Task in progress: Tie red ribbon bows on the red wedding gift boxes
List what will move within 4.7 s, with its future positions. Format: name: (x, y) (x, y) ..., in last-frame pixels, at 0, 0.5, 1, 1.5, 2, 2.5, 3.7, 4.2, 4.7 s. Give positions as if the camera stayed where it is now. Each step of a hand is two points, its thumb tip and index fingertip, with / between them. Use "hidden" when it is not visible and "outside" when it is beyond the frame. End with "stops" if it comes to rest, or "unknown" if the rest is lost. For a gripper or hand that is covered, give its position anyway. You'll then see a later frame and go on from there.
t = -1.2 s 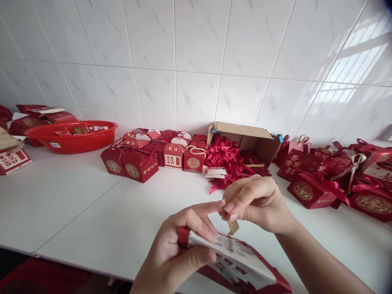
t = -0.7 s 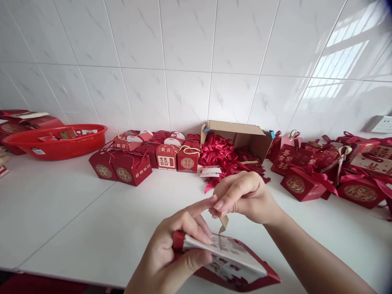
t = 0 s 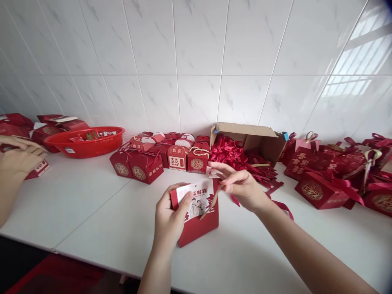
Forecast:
red gift box with white illustrated flap: (196, 212) (199, 214) (203, 212) (204, 213) (209, 212) (218, 205) (223, 217) (221, 219) (219, 216)
tan strap handle: (212, 201) (201, 210) (204, 210) (206, 212) (205, 214) (190, 198) (199, 238) (195, 232) (196, 230)
left hand: (193, 190)/(187, 188) (197, 192)/(191, 191) (201, 191)/(193, 194) (201, 192)/(195, 196) (209, 199)/(198, 195) (188, 202)/(182, 214) (209, 221)/(210, 215) (208, 214)/(210, 214) (205, 211)/(206, 214)
right hand: (224, 190)/(227, 185) (206, 197)/(207, 190) (204, 192)/(205, 186) (203, 193)/(202, 187) (204, 193)/(218, 190) (210, 191)/(227, 188) (211, 228)/(228, 220) (213, 225)/(229, 218) (213, 223)/(228, 217)

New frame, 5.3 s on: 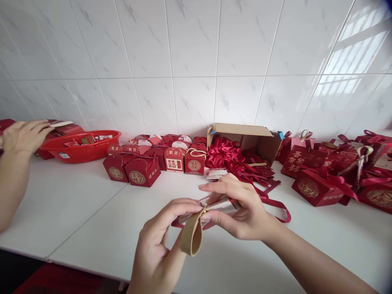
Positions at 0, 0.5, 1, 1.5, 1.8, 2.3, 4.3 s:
red gift box with white illustrated flap: (205, 215) (205, 218) (200, 221) (201, 224) (204, 229) (211, 232) (378, 187)
left hand: (196, 217)/(200, 214) (189, 210)/(196, 207) (189, 207)/(189, 203) (188, 207)/(179, 190) (195, 207)/(183, 185) (201, 209)/(191, 192) (189, 201)/(188, 195)
right hand: (203, 219)/(202, 201) (198, 211)/(197, 204) (197, 213)/(197, 209) (196, 209)/(201, 209) (201, 211)/(207, 210) (209, 219)/(213, 200) unknown

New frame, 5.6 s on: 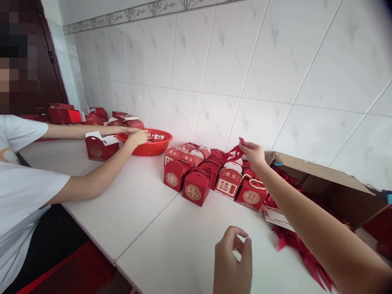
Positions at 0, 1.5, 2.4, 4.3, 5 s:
red satin ribbon: (236, 153) (265, 250) (270, 256) (264, 253) (267, 254)
red gift box with round gold emblem: (196, 187) hidden (266, 205) (268, 209) (268, 209)
red gift box with round gold emblem: (175, 175) hidden (233, 178) (235, 196) (235, 196)
red gift box with double-happiness label: (190, 161) (190, 161) (190, 161) (193, 186) (208, 182)
red gift box with double-happiness label: (173, 157) (173, 157) (173, 157) (173, 157) (172, 179)
right hand: (239, 147)/(238, 147) (281, 283)/(272, 287) (282, 293)/(271, 293) outside outside

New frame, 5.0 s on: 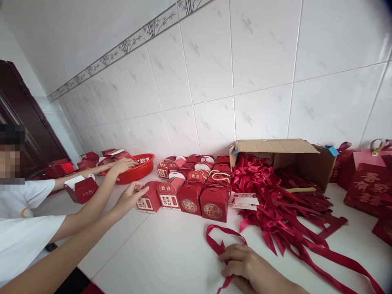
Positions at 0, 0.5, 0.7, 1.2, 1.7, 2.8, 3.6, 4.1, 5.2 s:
red satin ribbon: (220, 243) (222, 244) (219, 246) outside outside outside outside outside outside
red gift box with double-happiness label: (149, 198) (154, 228) (158, 246) (206, 282) (219, 259) (227, 263) (228, 264) (229, 265) (244, 280)
right hand: (235, 280)/(220, 282) (234, 278)/(221, 281) (235, 266)/(224, 268) (264, 205)/(290, 229) (251, 226)/(273, 248) (244, 237)/(264, 264) (249, 240)/(248, 246) (242, 235)/(234, 216) (254, 259)/(257, 260)

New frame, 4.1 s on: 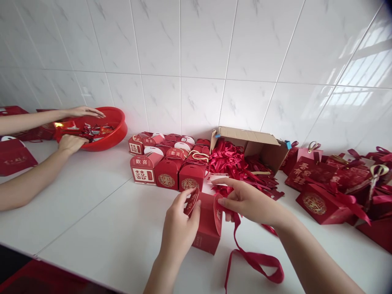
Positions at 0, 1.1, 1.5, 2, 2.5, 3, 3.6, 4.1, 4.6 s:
red satin ribbon: (252, 257) (255, 259) (257, 260) (282, 253) (314, 243) (255, 252) (251, 249) (251, 244) (199, 206)
red gift box with double-happiness label: (207, 223) (217, 232) (220, 233) (217, 231) (214, 229) (212, 229) (217, 233) (218, 236) (213, 242)
left hand: (198, 200)/(196, 190) (209, 207)/(210, 196) (208, 208)/(210, 197) (208, 208)/(209, 197) (211, 201)/(204, 192) (200, 206)/(201, 189) (207, 208)/(206, 195) (206, 202)/(210, 206) (151, 193)/(143, 196)
right hand: (219, 201)/(212, 187) (228, 216)/(228, 218) (239, 222)/(240, 224) unknown

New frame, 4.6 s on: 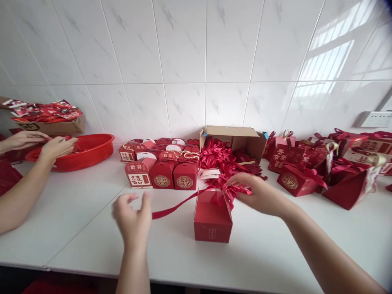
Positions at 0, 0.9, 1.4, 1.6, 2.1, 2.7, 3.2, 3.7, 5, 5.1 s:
red satin ribbon: (193, 197) (212, 208) (213, 206) (214, 207) (208, 204) (212, 206) (215, 214) (216, 217) (216, 174) (214, 174)
left hand: (149, 192)/(143, 197) (172, 207)/(159, 226) (177, 226)/(175, 228) (189, 241)/(194, 245) (165, 207)/(171, 204) (155, 191)/(154, 187) (192, 150)/(195, 144) (194, 138)/(198, 131) (218, 170)/(204, 133) (211, 166)/(206, 137)
right hand: (237, 195)/(227, 186) (258, 206)/(254, 210) (263, 214)/(259, 216) (242, 242)/(235, 253) (247, 210)/(246, 203) (267, 186)/(262, 185) (252, 149)/(237, 152) (246, 140)/(229, 148) (238, 171)/(221, 183) (233, 175)/(216, 182)

